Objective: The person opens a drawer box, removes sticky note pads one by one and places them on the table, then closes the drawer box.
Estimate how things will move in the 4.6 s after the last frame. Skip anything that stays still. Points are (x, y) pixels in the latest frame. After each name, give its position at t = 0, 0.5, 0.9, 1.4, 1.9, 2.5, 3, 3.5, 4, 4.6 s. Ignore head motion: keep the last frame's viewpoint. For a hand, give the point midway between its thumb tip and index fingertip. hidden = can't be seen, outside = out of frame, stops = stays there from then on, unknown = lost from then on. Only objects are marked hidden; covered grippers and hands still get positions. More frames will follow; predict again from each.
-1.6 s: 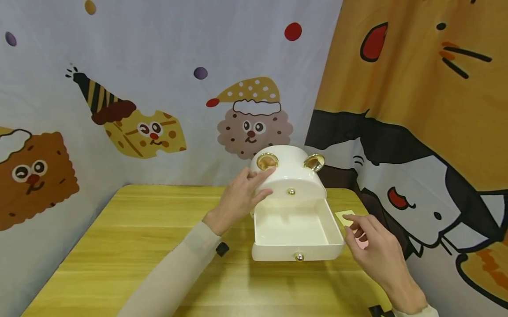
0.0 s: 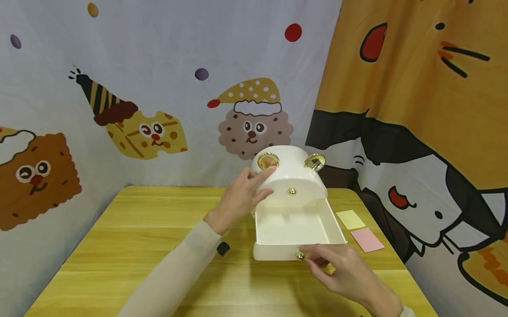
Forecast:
white rectangular drawer with gold knob: (298, 236) (298, 236) (298, 236) (298, 236) (298, 236) (298, 234) (298, 231) (298, 229) (296, 226) (293, 223)
right hand: (304, 259) (304, 262) (300, 263) (300, 263) (299, 263) (298, 258) (299, 252) (300, 248) (298, 243) (294, 238)

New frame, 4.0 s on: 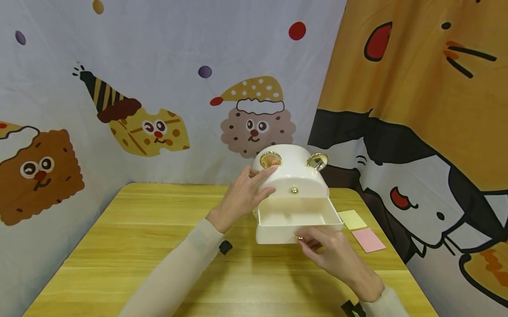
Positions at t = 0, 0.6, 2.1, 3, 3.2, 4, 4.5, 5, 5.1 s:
white rectangular drawer with gold knob: (298, 225) (295, 222) (292, 215) (291, 211) (290, 211) (289, 208) stops
right hand: (300, 242) (296, 237) (292, 224) (291, 219) (290, 218) (290, 212) stops

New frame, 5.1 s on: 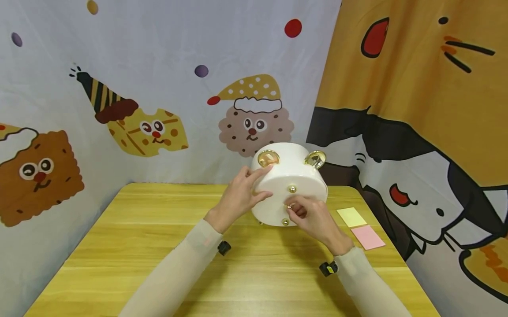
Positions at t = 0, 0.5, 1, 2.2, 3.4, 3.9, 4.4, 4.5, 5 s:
right hand: (289, 209) (288, 211) (287, 218) (285, 226) (285, 226) (285, 226) (286, 228) (286, 229) (287, 233)

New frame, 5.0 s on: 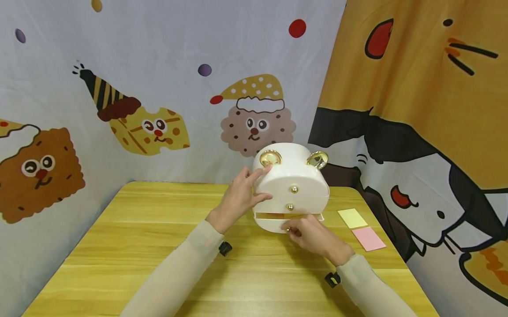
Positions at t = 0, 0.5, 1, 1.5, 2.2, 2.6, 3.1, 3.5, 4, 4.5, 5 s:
white round-bottomed drawer with gold knob: (288, 224) (289, 226) (289, 228) (289, 229) (291, 233) (291, 236) (292, 238) (292, 240) (293, 242) stops
right hand: (289, 233) (290, 237) (291, 242) (291, 245) (292, 253) (292, 257) (293, 263) (292, 267) (293, 272) (294, 277) (294, 282)

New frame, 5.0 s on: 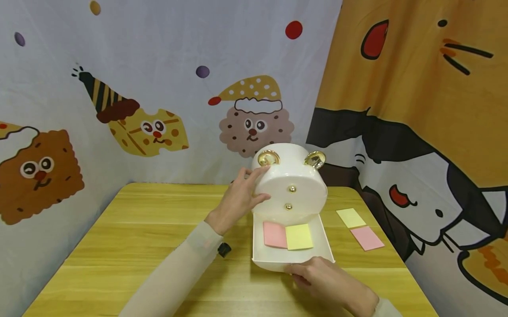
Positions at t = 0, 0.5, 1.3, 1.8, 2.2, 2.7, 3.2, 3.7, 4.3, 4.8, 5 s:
right hand: (292, 281) (292, 281) (294, 274) (293, 264) (292, 255) (291, 249) (287, 242) (280, 236) (277, 234) stops

